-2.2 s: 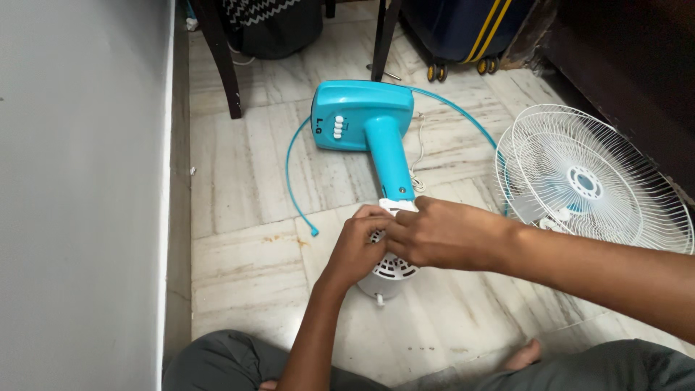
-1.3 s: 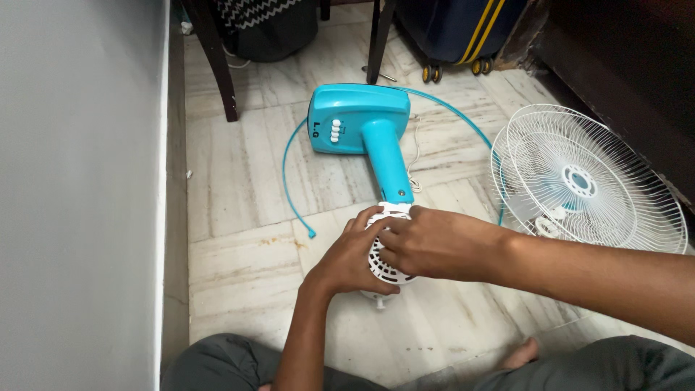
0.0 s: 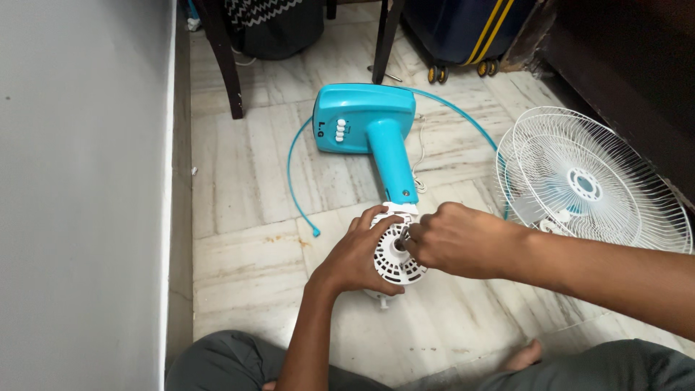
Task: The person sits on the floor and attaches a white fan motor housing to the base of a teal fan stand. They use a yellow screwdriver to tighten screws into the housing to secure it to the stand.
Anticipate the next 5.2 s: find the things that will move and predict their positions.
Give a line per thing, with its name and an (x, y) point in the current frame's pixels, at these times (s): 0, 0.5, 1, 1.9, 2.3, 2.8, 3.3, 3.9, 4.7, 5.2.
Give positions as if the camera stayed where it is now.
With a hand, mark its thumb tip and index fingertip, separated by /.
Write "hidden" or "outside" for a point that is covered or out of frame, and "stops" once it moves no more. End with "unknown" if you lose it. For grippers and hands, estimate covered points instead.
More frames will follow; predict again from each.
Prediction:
small yellow screwdriver: (410, 238) (414, 236) (418, 234) (420, 232) (418, 227) (421, 232) (419, 233) (461, 246) (455, 258) (456, 254)
left hand: (396, 295)/(401, 220) (404, 292)/(399, 211) (410, 284)/(394, 206) (409, 284)/(395, 209) (413, 283)/(393, 205) (411, 284)/(389, 202) (411, 285)/(387, 202) (410, 281)/(385, 197) (323, 195)/(355, 205) (332, 197)/(357, 207)
right hand: (433, 249)/(427, 245) (431, 253)/(439, 246) (449, 251)/(451, 244) (431, 255)/(446, 256) (440, 253)/(443, 246) (445, 254)/(447, 259) (425, 254)/(430, 252) (453, 255)/(462, 251) (449, 270)/(449, 260) (450, 267)/(449, 262)

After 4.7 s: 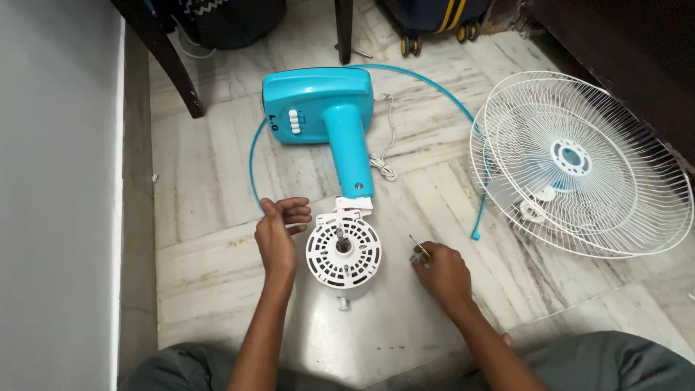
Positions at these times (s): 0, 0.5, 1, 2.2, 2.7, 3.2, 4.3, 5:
teal fan stand with white motor housing: (346, 161) (346, 161) (346, 161) (346, 161) (345, 155) (334, 157) (296, 177) (307, 166)
small yellow screwdriver: (424, 251) (424, 247) (417, 249) (394, 260) (379, 253) (389, 264) (440, 238) (434, 214)
small metal screw: (414, 258) (414, 258) (406, 250) (356, 237) hidden hidden hidden (389, 241)
left hand: (261, 199)/(305, 204) (272, 200)/(306, 207) (273, 201)/(305, 209) (349, 236)/(350, 228) (297, 201)/(310, 213) (308, 208)/(329, 207) (349, 222)/(355, 229) (387, 244)/(391, 231)
right hand: (417, 265)/(418, 253) (418, 261)/(417, 256) (409, 256)/(410, 250) (359, 246)/(354, 234) (320, 275)/(377, 221) (338, 283)/(376, 219) (403, 278)/(414, 184) (444, 213)/(414, 191)

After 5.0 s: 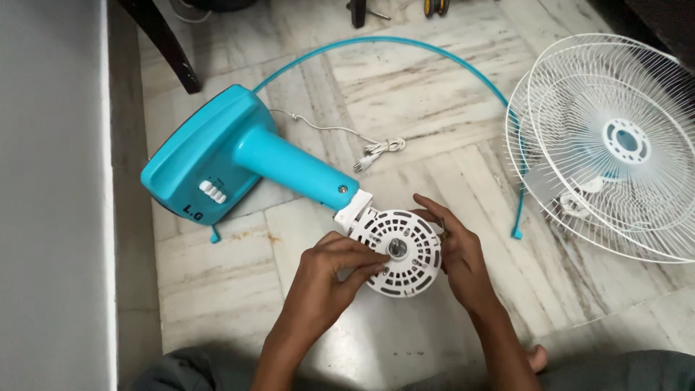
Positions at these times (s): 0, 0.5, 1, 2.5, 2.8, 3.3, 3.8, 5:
small yellow screwdriver: (443, 234) (432, 253) (420, 272) (424, 281) stops
small metal screw: (388, 261) hidden hidden hidden (384, 246) (390, 272) stops
left hand: (382, 271)/(386, 255) (349, 229)/(348, 230) (370, 232)/(365, 222) (371, 227)/(364, 222) (382, 251)/(376, 243) (381, 278)/(388, 265) (380, 283)/(394, 273) (385, 282)/(389, 276)
right hand: (453, 239)/(421, 198) (398, 306)/(403, 218) (384, 266)/(390, 241) (386, 260)/(391, 249) (390, 255)/(395, 243) stops

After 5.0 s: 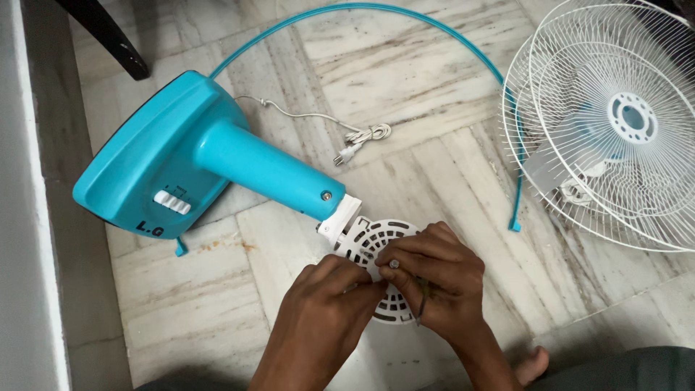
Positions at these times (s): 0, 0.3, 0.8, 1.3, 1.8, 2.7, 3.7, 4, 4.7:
small metal screw: (386, 283) (384, 287) (382, 290) (380, 288) (360, 281) stops
left hand: (376, 300)/(379, 292) (376, 304)/(381, 295) (378, 300)/(377, 286) (374, 302)/(382, 283) (360, 297)/(366, 278) (374, 296)/(382, 278) (377, 299)/(375, 276) (376, 294)/(374, 267) (378, 292)/(371, 271)

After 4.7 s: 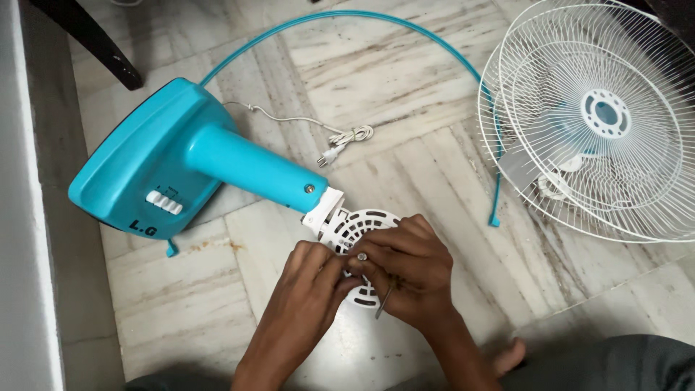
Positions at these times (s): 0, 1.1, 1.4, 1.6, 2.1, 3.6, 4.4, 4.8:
small metal screw: (346, 274) (344, 277) (345, 277) (344, 279) (356, 286) (347, 278) (352, 281) (346, 276)
left hand: (359, 286)/(352, 266) (356, 290)/(351, 268) (356, 291)/(353, 271) (352, 286)/(349, 270) (355, 291)/(351, 284) (354, 289)/(356, 271) (358, 298)/(354, 280) (358, 282)/(356, 276)

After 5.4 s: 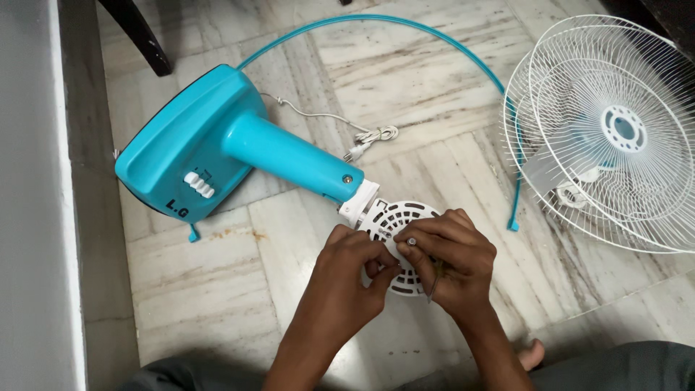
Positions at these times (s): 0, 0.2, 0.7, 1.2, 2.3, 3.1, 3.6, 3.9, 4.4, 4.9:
small yellow screwdriver: (437, 274) (438, 273) (441, 270) (469, 293) (438, 292) (442, 288) (439, 289) (434, 289) (436, 292) (457, 280)
small metal screw: (383, 266) (387, 267) (395, 272) (404, 277) hidden hidden hidden hidden hidden (403, 272)
left hand: (393, 272)/(387, 273) (390, 275)/(393, 258) (397, 249)/(410, 216) (414, 252)/(420, 241) (415, 239)/(423, 234) (414, 231)/(420, 231) (414, 233)/(418, 235) (412, 235)/(419, 235) (413, 247)/(419, 242) (374, 277)/(378, 222)
right hand: (396, 244)/(402, 236) (397, 243)/(403, 235) (397, 245)/(400, 228) (419, 277)/(424, 263) (405, 273)/(411, 257) (419, 271)/(413, 253) (415, 273)/(410, 255) (413, 272)/(408, 256) (406, 278)/(409, 272) (418, 277)/(411, 262)

